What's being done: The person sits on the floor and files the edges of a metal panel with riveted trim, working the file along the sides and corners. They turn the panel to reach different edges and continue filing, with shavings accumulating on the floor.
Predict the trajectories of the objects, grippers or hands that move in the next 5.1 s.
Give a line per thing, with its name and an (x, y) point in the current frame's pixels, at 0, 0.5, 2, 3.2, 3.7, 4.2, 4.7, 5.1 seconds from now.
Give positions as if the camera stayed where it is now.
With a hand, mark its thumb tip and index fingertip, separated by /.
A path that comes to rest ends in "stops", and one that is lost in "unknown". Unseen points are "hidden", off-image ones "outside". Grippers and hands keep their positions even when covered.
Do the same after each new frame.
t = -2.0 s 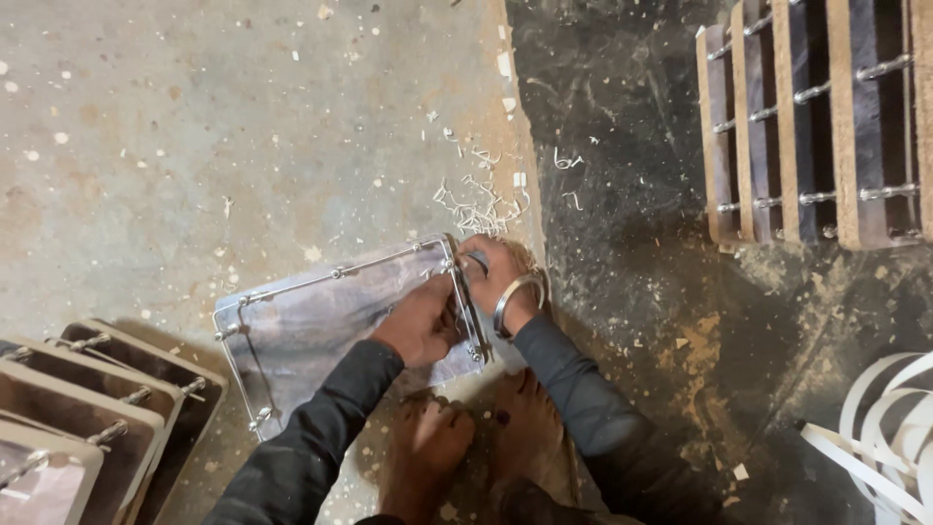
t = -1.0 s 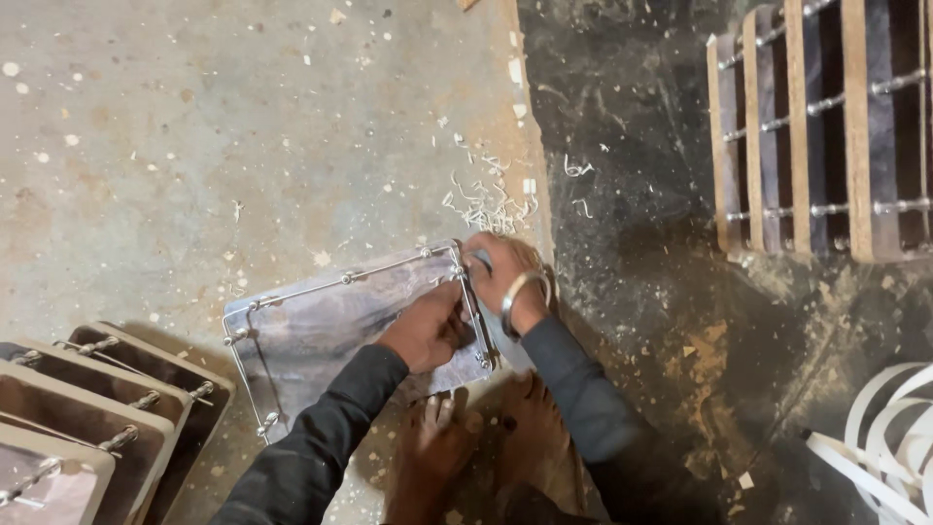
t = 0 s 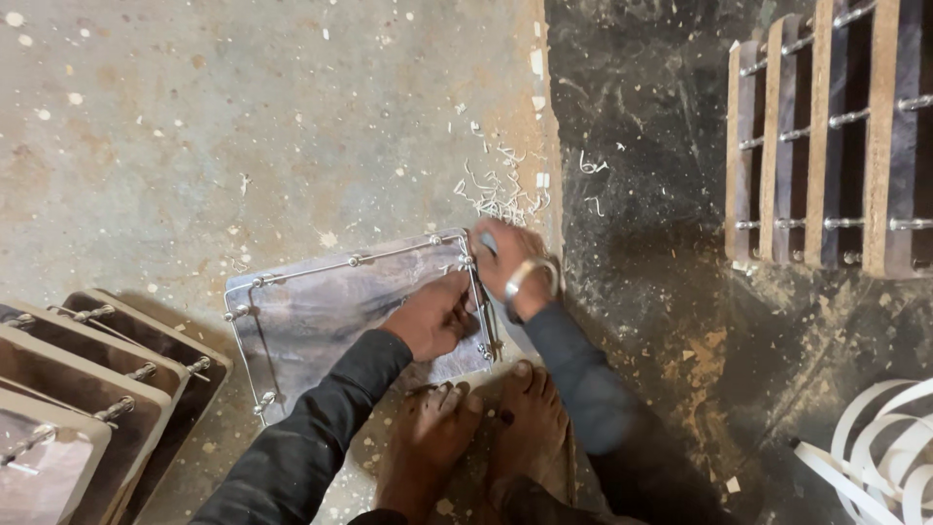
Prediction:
marble-patterned panel with metal rail: (359, 324) (362, 324) (349, 283) (344, 280) (335, 283) stops
flat gray metal file: (488, 248) (485, 234) (490, 369) (478, 327) (475, 333) (470, 313) (473, 307) (479, 332)
left hand: (457, 326)/(468, 305) (479, 304)/(475, 291) (475, 336)/(452, 336) (441, 376)/(423, 368) (461, 383)/(432, 334) (443, 374)/(434, 339) stops
right hand: (481, 243)/(479, 233) (469, 236)/(466, 221) (484, 315)/(490, 306) (465, 325)/(463, 315) (465, 331)/(462, 322) (455, 324)/(454, 310) (458, 313)/(454, 302) (469, 324)/(471, 314)

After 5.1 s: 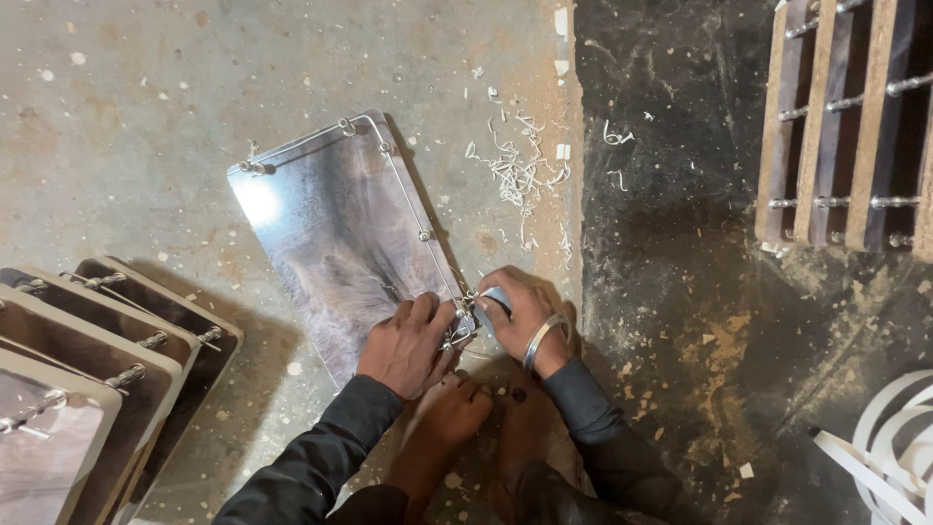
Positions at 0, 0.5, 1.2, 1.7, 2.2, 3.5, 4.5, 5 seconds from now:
flat gray metal file: (493, 308) (494, 298) (493, 311) (496, 314) (490, 306) (454, 236) (473, 278) (472, 276)
right hand: (483, 300)/(484, 290) (484, 285)/(482, 281) (482, 303)/(486, 293) (485, 304)/(489, 297) (487, 299)/(485, 286) (447, 242)/(449, 228) (463, 278)/(466, 271) (462, 277)/(467, 268)

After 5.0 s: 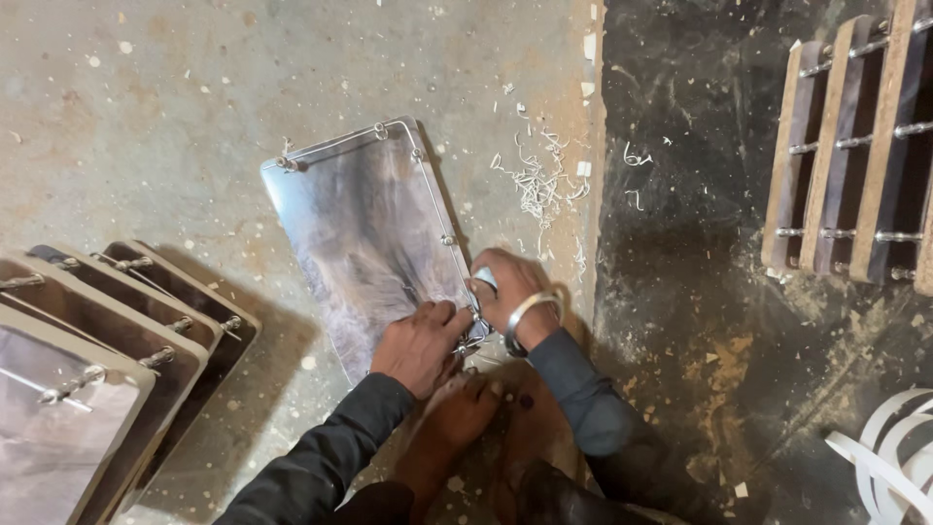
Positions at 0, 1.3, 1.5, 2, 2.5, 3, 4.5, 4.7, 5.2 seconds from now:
marble-patterned panel with metal rail: (373, 248) (380, 256) (380, 257) (380, 257) (379, 256) (381, 261) stops
flat gray metal file: (485, 283) (515, 320) (511, 331) (498, 345) (491, 313) (484, 291) stops
left hand: (455, 352)/(465, 316) (462, 304)/(438, 299) (463, 312)/(439, 298) (449, 277)/(440, 279) (458, 300)/(455, 304) (462, 319)/(463, 304) (475, 329)/(467, 318) stops
right hand: (476, 284)/(481, 276) (501, 319)/(516, 289) (497, 334)/(510, 302) (492, 329)/(501, 310) (482, 311)/(492, 303) (476, 289)/(485, 278) (483, 271)/(496, 264) (481, 267)/(495, 260) (476, 276)/(490, 265)

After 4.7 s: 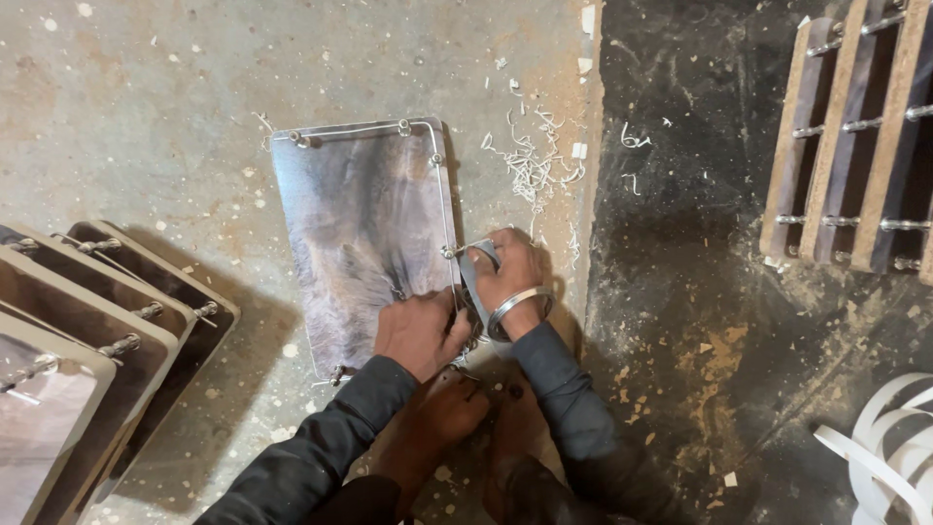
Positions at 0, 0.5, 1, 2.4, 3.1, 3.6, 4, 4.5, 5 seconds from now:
marble-patterned panel with metal rail: (370, 248) (370, 250) (371, 251) (376, 250) (378, 250) (375, 247) (373, 247) (361, 257) (360, 286)
flat gray metal file: (478, 280) (478, 281) (481, 266) (472, 235) (467, 208) (462, 177) (495, 264) (498, 305) (462, 316)
left hand: (465, 315)/(453, 306) (462, 315)/(451, 307) (465, 318)/(449, 313) (463, 314)/(453, 313) (462, 315)/(453, 310) (464, 309)/(454, 307) (463, 306)/(456, 302) (427, 343)/(420, 334) (411, 270)/(407, 259)
right hand: (472, 251)/(487, 244) (467, 260)/(481, 249) (466, 255)/(481, 246) (464, 230)/(472, 216) (460, 199)/(464, 182) (447, 167)/(457, 148) (474, 200)/(489, 183) (478, 252)/(490, 231) (448, 262)/(466, 248)

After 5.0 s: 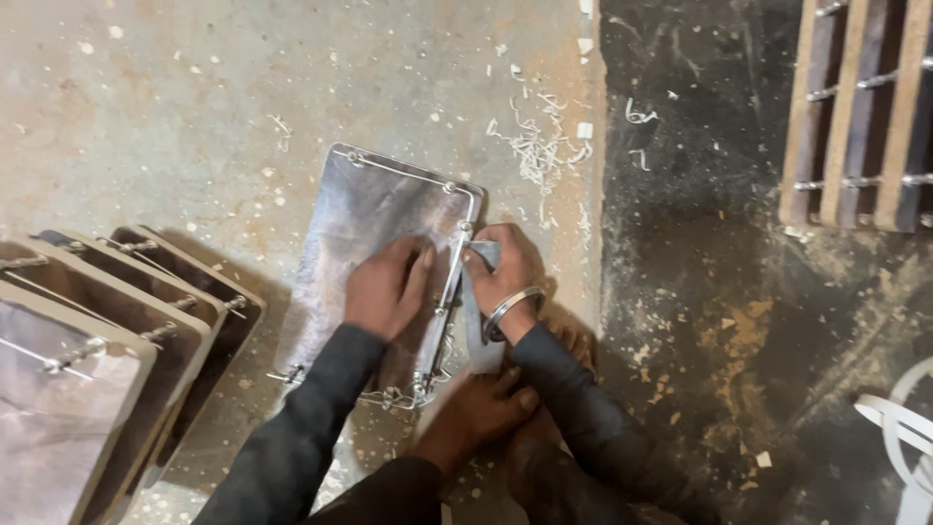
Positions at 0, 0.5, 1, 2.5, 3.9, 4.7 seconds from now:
marble-patterned panel with metal rail: (379, 277) (381, 278) (382, 277) (380, 272) (359, 274) (362, 278)
flat gray metal file: (480, 303) (476, 298) (476, 293) (522, 252) (598, 347) (587, 330)
left hand: (427, 259)/(423, 249) (438, 252)/(432, 241) (445, 266)/(441, 245) (450, 252)/(445, 246) (447, 295)/(450, 283) (436, 257)/(431, 253)
right hand: (464, 251)/(480, 236) (475, 238)/(485, 230) (476, 230)/(486, 221) (490, 213)/(494, 197) (578, 301)/(577, 291) (572, 283)/(579, 271)

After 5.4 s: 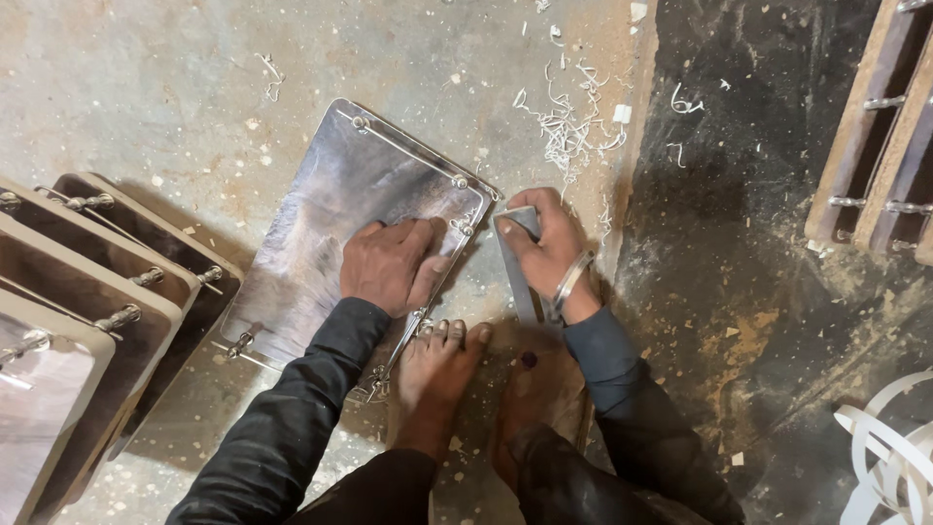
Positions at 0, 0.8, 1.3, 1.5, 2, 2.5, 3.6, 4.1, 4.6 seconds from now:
marble-patterned panel with metal rail: (354, 248) (350, 249) (349, 249) (371, 246) (448, 195) (360, 202) stops
flat gray metal file: (522, 268) (512, 183) (509, 196) (536, 218) (601, 316) (539, 312) (521, 282) (525, 278) (528, 242)
left hand: (449, 258)/(437, 231) (470, 268)/(462, 252) (472, 253)/(459, 250) (484, 272)/(467, 261) (517, 273)/(517, 270) (465, 283)/(462, 249) (486, 272)/(473, 253) stops
right hand: (504, 222)/(517, 205) (485, 193)/(488, 173) (486, 204)/(485, 171) (512, 222)/(518, 195) (578, 260)/(588, 243) (526, 260)/(531, 245) (514, 231)/(512, 221) (514, 230)/(514, 222) (509, 182)/(508, 173)

